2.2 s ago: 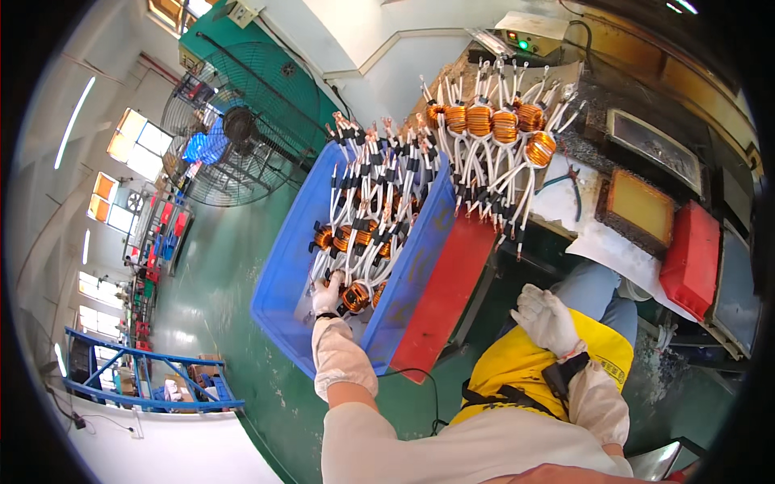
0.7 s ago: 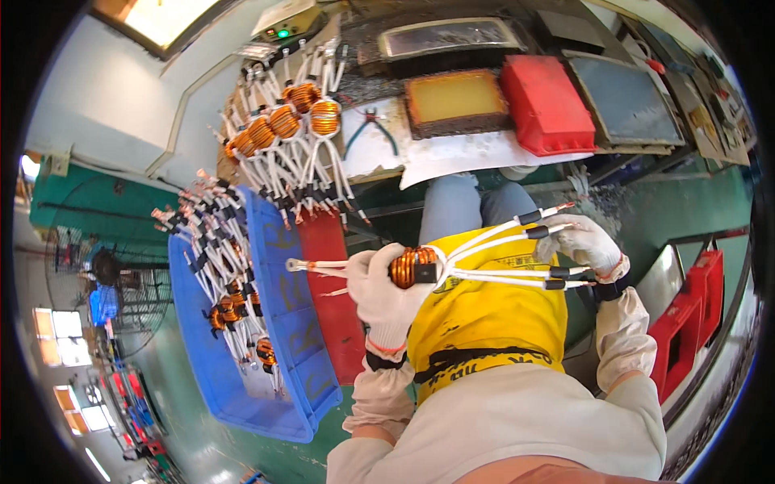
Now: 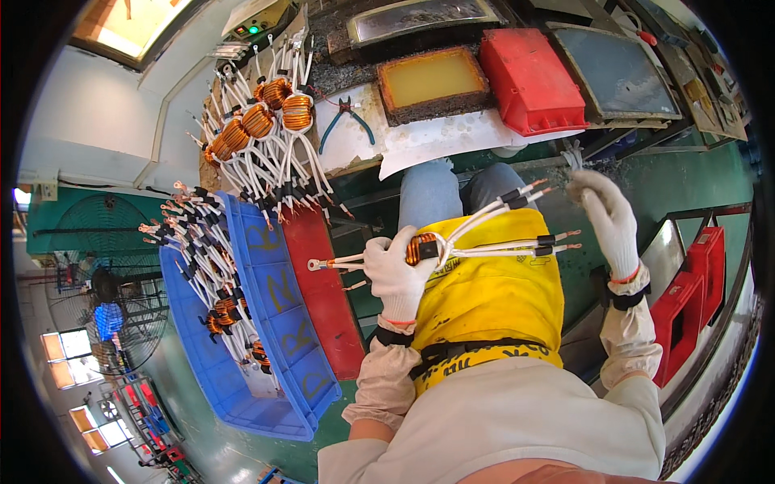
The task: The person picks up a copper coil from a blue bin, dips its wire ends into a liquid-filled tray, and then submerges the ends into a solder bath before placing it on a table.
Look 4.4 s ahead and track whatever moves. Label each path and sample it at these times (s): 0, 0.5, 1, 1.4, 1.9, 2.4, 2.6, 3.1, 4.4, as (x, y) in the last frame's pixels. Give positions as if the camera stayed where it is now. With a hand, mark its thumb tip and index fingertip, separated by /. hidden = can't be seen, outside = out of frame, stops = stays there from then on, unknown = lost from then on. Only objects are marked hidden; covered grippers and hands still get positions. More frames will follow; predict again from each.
copper coil with white leads: (419, 250) (397, 252) (427, 252) (443, 252) (447, 238) (446, 229) (445, 231) (447, 239) (447, 248)
left hand: (427, 252)/(412, 232) (405, 245)/(388, 234) (435, 261)/(417, 240) (449, 266)/(432, 241) (394, 267)/(387, 251) (423, 264)/(412, 256) (429, 270)/(428, 259) (437, 275)/(435, 265) (362, 250)/(375, 246)
right hand: (584, 195)/(577, 172) (501, 237)/(492, 225) (491, 261)/(475, 230) (456, 262)/(436, 216) (451, 256)/(439, 217) (451, 246)/(443, 209) (449, 248)/(442, 210) (462, 243)/(455, 208) (445, 259)/(445, 229)

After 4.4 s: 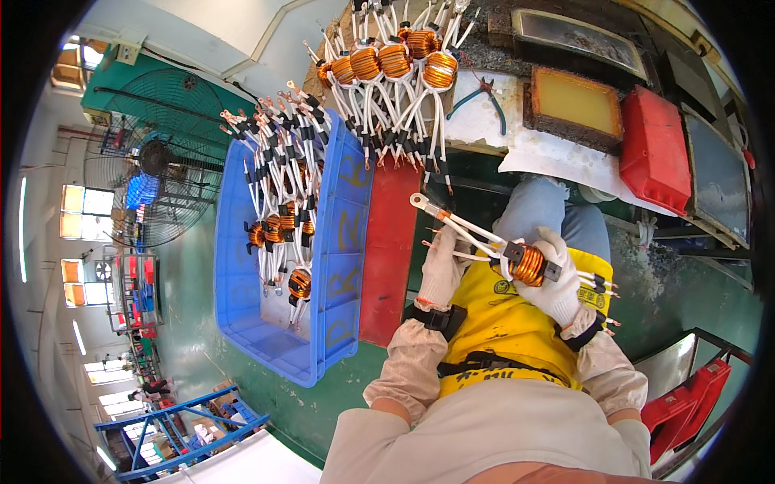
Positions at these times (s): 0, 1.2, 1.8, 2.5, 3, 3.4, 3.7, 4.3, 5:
copper coil with white leads: (528, 264) (529, 256) (678, 165) (673, 145) stops
left hand: (449, 228)/(461, 230) (448, 218)/(455, 190) (545, 230)/(545, 215) (645, 132)/(652, 97) (642, 132)/(642, 105) stops
right hand: (521, 273)/(536, 246) (519, 273)/(533, 241) (670, 180)/(684, 150) (665, 162)/(676, 130) stops

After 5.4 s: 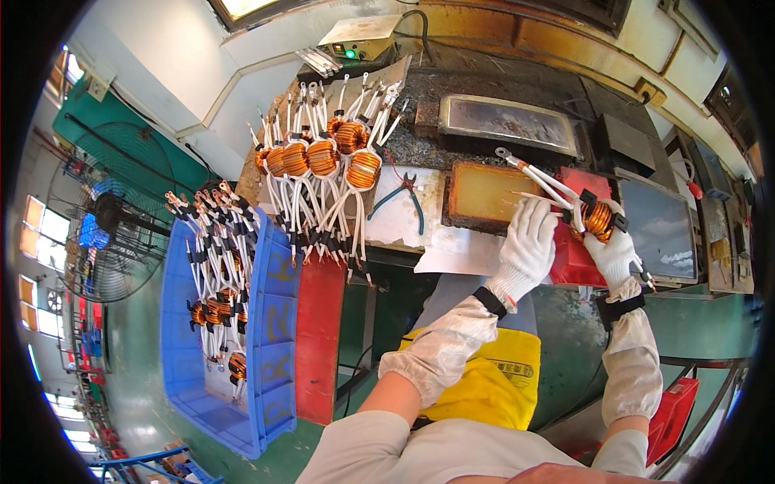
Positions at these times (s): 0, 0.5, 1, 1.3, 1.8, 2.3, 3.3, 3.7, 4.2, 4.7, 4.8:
copper coil with white leads: (598, 219) (602, 216) (600, 204) (593, 190) (589, 178) (586, 165) (580, 163) stops
left hand: (548, 236)/(553, 210) (557, 216)/(562, 180) (402, 260)/(398, 244) (345, 306)/(321, 287) stops
right hand: (590, 232)/(604, 202) (594, 230)/(604, 201) (594, 217)/(606, 191) (583, 201)/(601, 180) (581, 188)/(599, 168) (578, 176)/(591, 160) (574, 172)/(594, 161) stops

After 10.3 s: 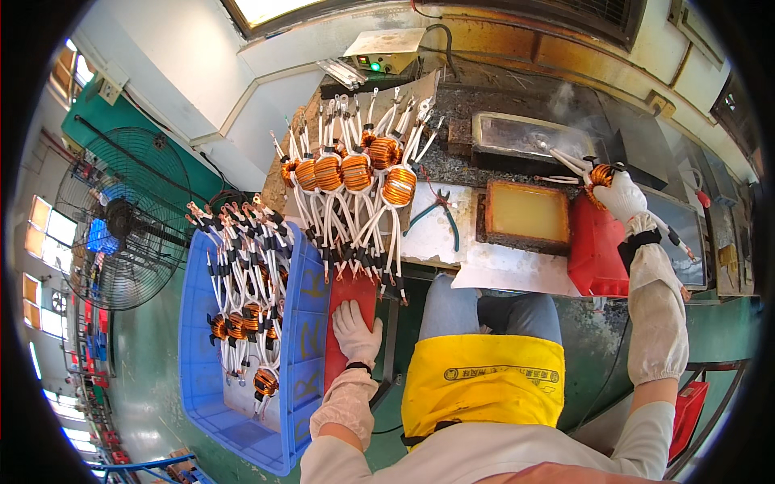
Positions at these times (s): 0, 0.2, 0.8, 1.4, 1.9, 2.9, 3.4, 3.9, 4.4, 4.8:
copper coil with white leads: (602, 175) (602, 175) (601, 175) (602, 175) (601, 177) (607, 183) (612, 197) (621, 197) (618, 189) (614, 186)
right hand: (596, 183)/(615, 179) (594, 184)/(612, 181) (593, 181)/(613, 181) (596, 185)/(614, 181) (596, 186)/(613, 178) (604, 193)/(614, 173) (606, 211)/(617, 188) (610, 206)/(627, 190) (606, 195)/(625, 186) (605, 193)/(627, 181)

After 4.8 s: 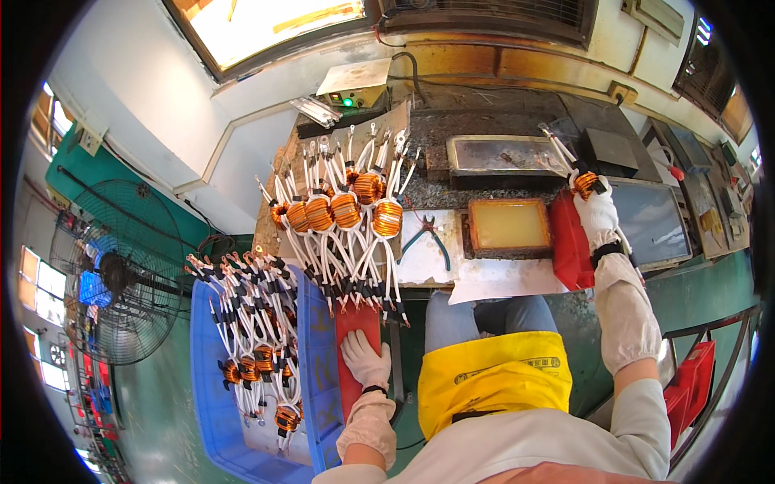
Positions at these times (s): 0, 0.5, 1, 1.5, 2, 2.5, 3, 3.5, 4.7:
copper coil with white leads: (586, 184) (584, 184) (584, 183) (585, 182) (586, 184) (592, 186) (589, 187) (588, 189) (604, 189)
right hand: (579, 193)/(598, 177) (577, 192)/(597, 177) (577, 192)/(596, 177) (576, 191)/(597, 174) (576, 191)/(598, 175) (579, 193)/(600, 183) (577, 195)/(596, 187) (578, 195)/(597, 186) (617, 184)/(597, 181)

